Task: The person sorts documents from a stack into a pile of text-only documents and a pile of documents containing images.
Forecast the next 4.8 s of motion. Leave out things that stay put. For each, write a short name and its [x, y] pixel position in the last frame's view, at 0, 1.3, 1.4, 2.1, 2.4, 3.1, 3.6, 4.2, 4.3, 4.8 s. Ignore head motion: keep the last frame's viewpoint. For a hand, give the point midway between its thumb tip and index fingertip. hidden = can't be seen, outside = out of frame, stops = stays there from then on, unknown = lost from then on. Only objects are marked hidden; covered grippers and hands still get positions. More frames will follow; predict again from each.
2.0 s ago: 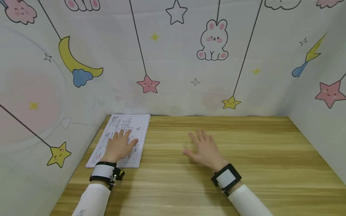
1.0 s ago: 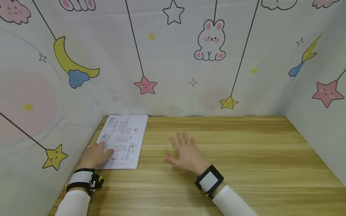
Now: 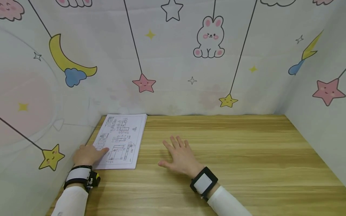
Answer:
technical drawing sheet with small red mark: [119, 140] [119, 140] [119, 140] [125, 137] [132, 133] [151, 133] [155, 135] [162, 135] [162, 136] [166, 136]
left hand: [99, 152] [99, 150] [98, 149] [100, 141] [106, 141] [126, 140] [124, 134] [130, 133] [133, 133] [148, 137]

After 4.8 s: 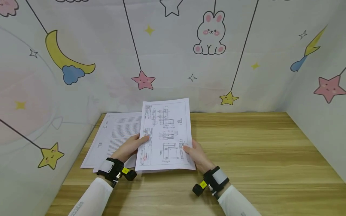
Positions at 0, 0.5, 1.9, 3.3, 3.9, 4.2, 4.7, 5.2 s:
technical drawing sheet with small red mark: [165, 135] [173, 135] [189, 131] [230, 135] [237, 137] stops
left hand: [148, 135] [155, 137] [169, 132] [205, 144] [216, 146] [217, 146] [217, 152] [215, 154]
right hand: [180, 142] [188, 141] [200, 133] [238, 134] [246, 135] [248, 136] [250, 136] [250, 138]

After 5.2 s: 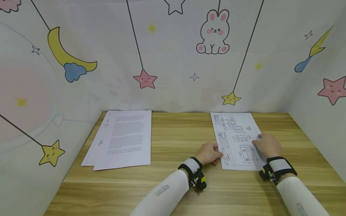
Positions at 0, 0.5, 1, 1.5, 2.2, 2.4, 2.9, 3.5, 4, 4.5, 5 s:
text-only sheet: [126, 138] [126, 138] [126, 138] [126, 138] [126, 138] [126, 138] [126, 138] [125, 137] [126, 137] [133, 128] [155, 125]
left hand: [217, 154] [209, 145] [188, 135] [160, 131] [122, 134] [117, 137] [114, 146] [108, 142] [106, 141] [112, 133] [135, 131]
right hand: [252, 139] [247, 136] [224, 129] [207, 130] [184, 137] [178, 139] [173, 142] [172, 144] [173, 145] [172, 143] [179, 135]

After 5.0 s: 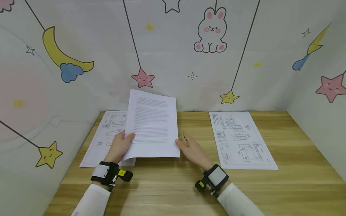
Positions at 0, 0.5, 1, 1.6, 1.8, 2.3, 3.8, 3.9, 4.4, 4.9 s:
text-only sheet: [153, 125] [172, 126] [182, 128] [183, 134] [183, 137] [181, 139] stops
left hand: [133, 131] [151, 132] [160, 132] [162, 137] [162, 138] [161, 140] [158, 144] [158, 144] [147, 135] [124, 134]
right hand: [177, 134] [189, 129] [197, 131] [197, 137] [197, 138] [196, 140] [194, 140] [194, 140] [191, 138] [184, 139]

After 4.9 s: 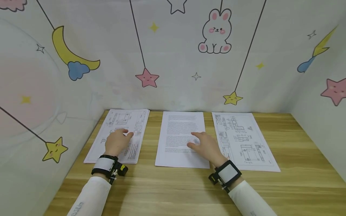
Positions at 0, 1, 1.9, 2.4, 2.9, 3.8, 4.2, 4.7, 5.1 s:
left hand: [128, 132] [100, 144] [103, 145] [103, 145] [104, 147] [106, 144] stops
right hand: [186, 138] [173, 143] [171, 144] unknown

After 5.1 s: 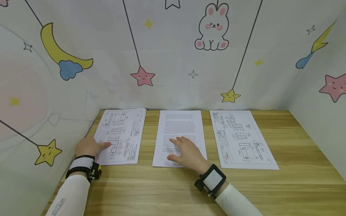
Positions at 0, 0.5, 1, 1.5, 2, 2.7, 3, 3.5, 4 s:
technical drawing sheet: [118, 135] [118, 135] [118, 135] [122, 135] [130, 136] [130, 135] [130, 135] [131, 134] [123, 127]
left hand: [102, 146] [103, 145] [106, 146] [110, 145] [115, 142] [114, 140] [113, 139] [107, 136] [100, 128]

